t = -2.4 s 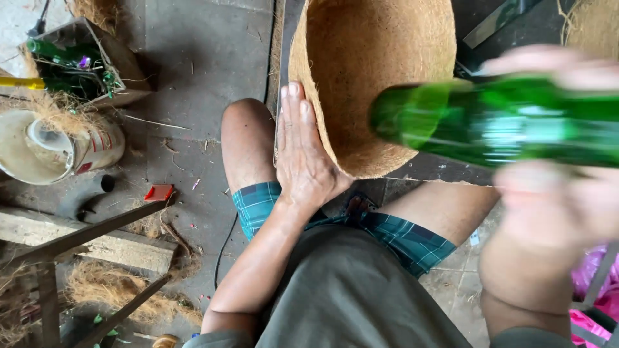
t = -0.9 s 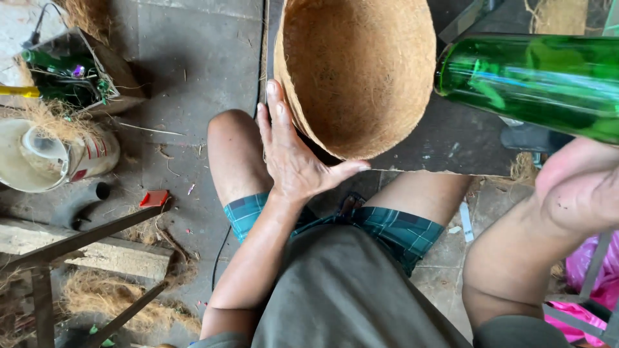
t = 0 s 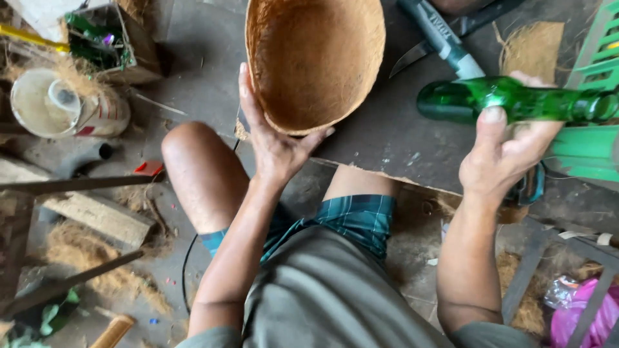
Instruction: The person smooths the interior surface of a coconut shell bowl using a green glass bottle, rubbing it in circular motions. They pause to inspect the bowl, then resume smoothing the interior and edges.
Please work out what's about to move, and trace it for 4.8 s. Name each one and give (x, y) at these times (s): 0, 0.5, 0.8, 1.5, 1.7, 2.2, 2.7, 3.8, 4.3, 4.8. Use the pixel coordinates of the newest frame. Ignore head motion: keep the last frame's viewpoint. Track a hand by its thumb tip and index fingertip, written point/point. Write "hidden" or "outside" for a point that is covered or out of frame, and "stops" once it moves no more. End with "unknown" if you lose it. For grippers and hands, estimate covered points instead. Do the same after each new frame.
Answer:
brown coconut fiber bowl: (315, 56) (318, 66) (315, 72) (314, 69) (313, 72) (315, 71) (309, 74) (294, 68) (301, 75) (303, 76)
green glass bottle: (513, 102) (478, 86) (493, 86) (258, 84) (267, 88) (286, 38) (254, 50) (341, 30) (308, 59) (369, 65)
left hand: (325, 131)/(235, 91) (302, 152)/(216, 70) (313, 147)/(236, 83) (313, 148)/(243, 87) (313, 149)/(244, 86) (313, 153)/(245, 85) (303, 146)/(242, 87) (212, 89)/(235, 29) (226, 83)/(256, 32) (225, 83)/(257, 36)
right hand: (490, 115)/(519, 86) (471, 99)/(501, 65) (501, 88)/(509, 51) (251, 114)/(251, 62) (251, 119)/(254, 65) (274, 60)/(285, 15) (235, 81)/(250, 32) (310, 54)/(336, 8) (282, 77)/(302, 35) (338, 80)/(356, 44)

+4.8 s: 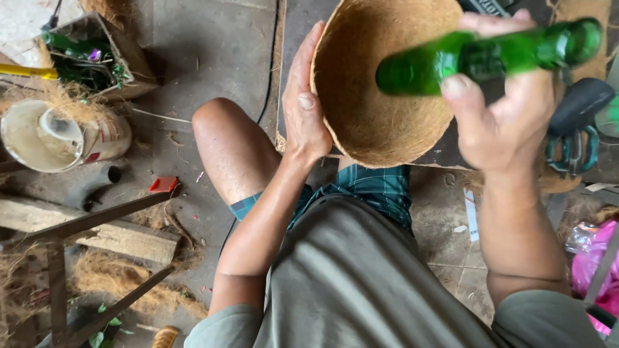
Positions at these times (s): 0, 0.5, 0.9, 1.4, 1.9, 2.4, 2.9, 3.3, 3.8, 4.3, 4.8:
brown coconut fiber bowl: (389, 75) (386, 70) (390, 72) (391, 76) (389, 75) (400, 81) (407, 93) (407, 92) (416, 88) (413, 104) (416, 124)
green glass bottle: (484, 56) (396, 13) (496, 87) (473, 114) (485, 51) (503, 64) (402, 33) (501, 53) (491, 44) (447, 48) (436, 72)
left hand: (303, 96)/(317, 31) (303, 98)/(317, 25) (362, 168)/(293, 77) (402, 151)/(313, 109) (405, 156)/(313, 109) (381, 195)/(302, 127) (331, 65)/(351, 10) (310, 64)/(345, 11) (327, 57)/(362, 9) (323, 91)/(345, 28) (324, 106)/(355, 44)
right hand: (443, 77)/(458, 31) (412, 23)/(442, 3) (465, 109)/(500, 51) (438, 129)/(468, 79) (467, 71)/(483, 26) (485, 80)/(516, 29) (401, 36)/(435, 10) (532, 73)/(526, 76) (509, 53)/(541, 12) (464, 28)/(471, 4) (414, 97)/(431, 45)

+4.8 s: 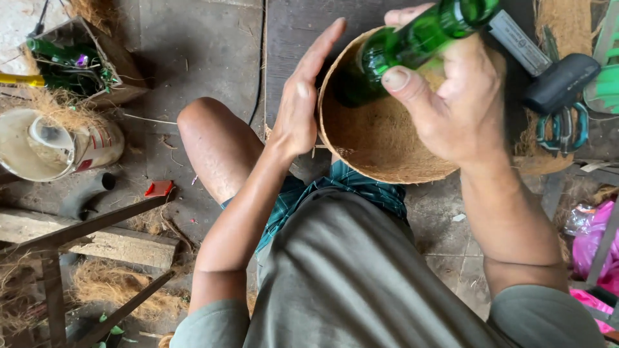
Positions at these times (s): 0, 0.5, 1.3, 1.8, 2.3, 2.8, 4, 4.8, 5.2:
brown coconut fiber bowl: (399, 104) (400, 101) (381, 85) (399, 82) (401, 81) (407, 79) (401, 96) (410, 96) (391, 84)
green glass bottle: (411, 46) (392, 78) (380, 35) (381, 96) (455, 26) (415, 45) (476, 56) (511, 52) (483, 43)
left hand: (304, 90)/(334, 28) (305, 75)/(353, 32) (294, 129)/(293, 63) (309, 102)/(318, 37) (298, 104)/(317, 44) (313, 78)/(331, 22) (301, 79)/(335, 23) (356, 75)/(359, 18) (289, 73)/(311, 17)
right hand: (390, 73)/(406, 20) (370, 106)/(389, 51) (364, 61)/(373, 17) (359, 116)/(379, 70) (445, 43)/(484, 20) (389, 70)/(412, 26) (455, 66)/(474, 26) (529, 49)/(554, 35) (453, 59)/(468, 17)

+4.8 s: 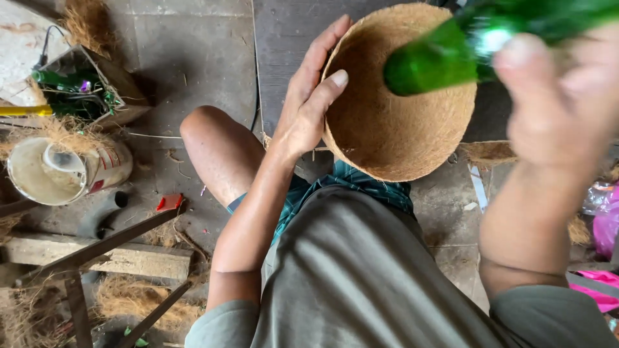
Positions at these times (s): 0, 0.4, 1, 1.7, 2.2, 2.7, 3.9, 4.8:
brown coconut fiber bowl: (399, 93) (377, 83) (381, 89) (376, 91) (379, 89) (383, 86) (374, 66) (372, 63)
green glass bottle: (493, 41) (461, 36) (383, 33) (378, 32) (450, 59) (531, 90) (438, 87) (456, 45)
left hand: (343, 78)/(341, 21) (275, 83)/(293, 26) (305, 65)/(321, 12) (295, 62)/(330, 19) (304, 142)/(282, 49) (373, 178)/(294, 124) (362, 138)/(282, 87) (361, 139)/(285, 81)
right hand: (510, 36)/(535, 19) (432, 55)/(444, 12) (363, 53)/(382, 10) (367, 47)/(402, 28) unknown

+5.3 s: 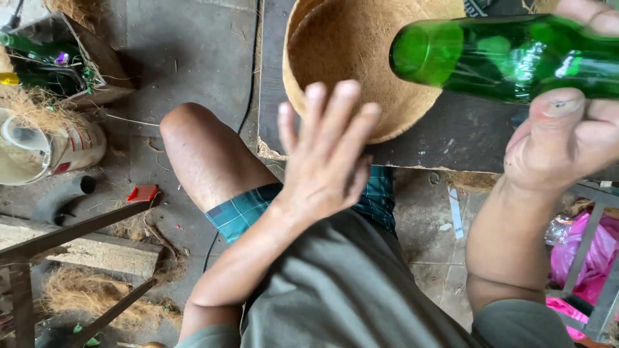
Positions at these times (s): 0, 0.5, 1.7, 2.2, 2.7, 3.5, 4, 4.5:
brown coconut fiber bowl: (369, 58) (346, 54) (384, 83) (380, 82) (377, 88) (391, 85) (394, 84) (384, 80)
green glass bottle: (517, 58) (525, 117) (366, 44) (370, 51) (373, 57) (420, 100) (506, 64) (547, 157)
left hand: (359, 155)/(368, 108) (245, 100)/(274, 40) (293, 93)/(311, 22) (294, 96)/(306, 28) (293, 98)/(310, 29) (320, 132)/(302, 56) (313, 134)/(297, 59) (333, 64)/(340, 24)
right hand: (565, 96)/(556, 20) (545, 190)/(553, 200) (368, 50)/(403, 25) unknown

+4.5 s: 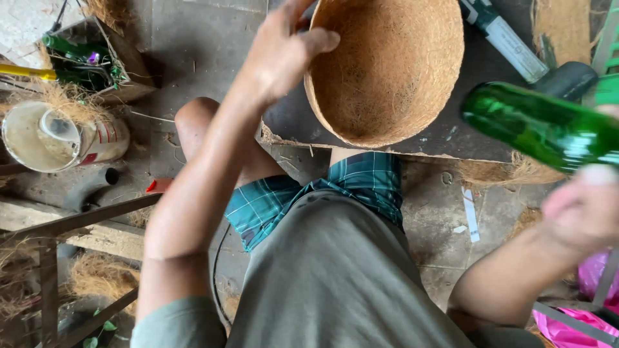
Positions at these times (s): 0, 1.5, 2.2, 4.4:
brown coconut fiber bowl: (385, 60) (337, 71) (308, 92) (355, 97)
green glass bottle: (551, 130) (389, 89) (354, 101) (371, 112)
left hand: (332, 39)/(340, 3) (324, 96)/(288, 41) (309, 115)/(262, 57) (350, 113)/(311, 62)
right hand: (576, 183)/(554, 207) (390, 120)/(421, 84) (361, 139)/(351, 111) (374, 152)/(376, 128)

